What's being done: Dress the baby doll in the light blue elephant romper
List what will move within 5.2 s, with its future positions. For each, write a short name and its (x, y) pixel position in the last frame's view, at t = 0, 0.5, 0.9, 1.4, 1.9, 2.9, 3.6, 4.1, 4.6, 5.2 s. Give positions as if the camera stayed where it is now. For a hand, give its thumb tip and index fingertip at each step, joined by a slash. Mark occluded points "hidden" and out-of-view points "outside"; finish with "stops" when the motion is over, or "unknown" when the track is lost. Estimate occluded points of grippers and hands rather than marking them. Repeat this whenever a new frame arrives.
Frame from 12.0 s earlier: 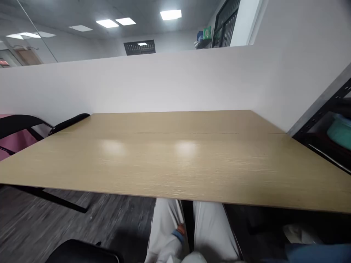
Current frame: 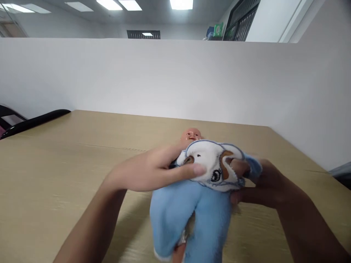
light blue elephant romper: (197, 197) (192, 199) (203, 204) (208, 204) (217, 230) (191, 237) (187, 256) (187, 248) (193, 242) (201, 249)
left hand: (204, 173)/(201, 167) (203, 171)/(202, 165) (192, 191)/(205, 188) (177, 217)/(187, 213) outside/(201, 243) (180, 225)/(180, 209) (172, 261)/(176, 253) (168, 239)/(173, 227) (168, 239)/(168, 205) (214, 240)/(204, 200)
right hand: (228, 202)/(229, 190) (212, 225)/(197, 187) (220, 232)/(199, 209) (222, 201)/(202, 191) (251, 248)/(207, 219) (198, 231)/(193, 219) (190, 256)/(187, 232) (195, 255)/(191, 252) (208, 232)/(213, 225) (216, 234)/(211, 226)

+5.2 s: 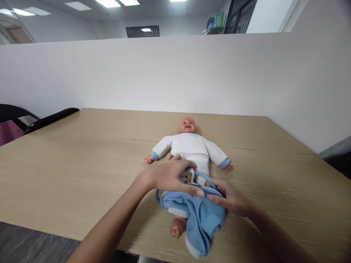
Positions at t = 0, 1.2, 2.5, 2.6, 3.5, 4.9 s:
light blue elephant romper: (195, 207) (197, 201) (198, 196) (198, 194) (200, 209) (204, 217)
left hand: (203, 197)/(198, 174) (201, 205)/(210, 198) (197, 203)/(199, 201) (198, 202)/(201, 199) (201, 211)/(205, 199) (203, 219)/(208, 191)
right hand: (207, 198)/(205, 195) (219, 205)/(207, 200) (222, 207)/(205, 197) (221, 199)/(212, 200) (207, 219)/(213, 206) (219, 224)/(218, 216)

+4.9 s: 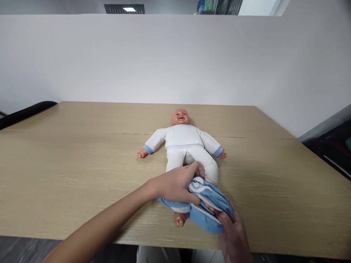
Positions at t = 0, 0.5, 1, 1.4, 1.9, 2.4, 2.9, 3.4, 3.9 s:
light blue elephant romper: (200, 203) (199, 201) (196, 191) (196, 188) (189, 182) (188, 180) (188, 179) (187, 173) (183, 176)
left hand: (200, 205)/(203, 179) (198, 201)/(204, 177) (193, 195)/(203, 180) (192, 206)/(197, 175) (174, 170)/(172, 166) (172, 167)/(172, 166) (169, 159)/(168, 159) (170, 153)/(170, 155) (166, 153)/(163, 156)
right hand: (213, 208)/(212, 200) (212, 207)/(214, 195) (210, 195)/(214, 181) (212, 195)/(207, 183) (210, 175)/(204, 171) (206, 165)/(203, 163) (204, 165)/(202, 166) (203, 154)/(201, 155) (200, 159)/(195, 162)

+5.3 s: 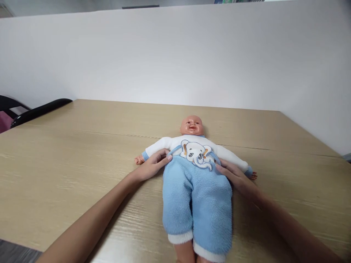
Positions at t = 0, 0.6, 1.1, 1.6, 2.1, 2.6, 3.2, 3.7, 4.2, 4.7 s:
light blue elephant romper: (196, 191) (196, 188) (192, 189) (193, 187) (195, 189) (190, 192) (190, 191) (190, 188) (188, 186) (189, 191)
left hand: (173, 156)/(170, 161) (169, 157)/(173, 154) (170, 153)/(168, 156) unknown
right hand: (216, 165)/(210, 167) (219, 159)/(209, 159) (220, 160)/(214, 158) (219, 162)/(211, 158) (219, 159)/(211, 158) (218, 165)/(217, 170) (214, 145)/(218, 155) (164, 142)/(159, 139) (167, 138)/(161, 132) (170, 142)/(161, 142)

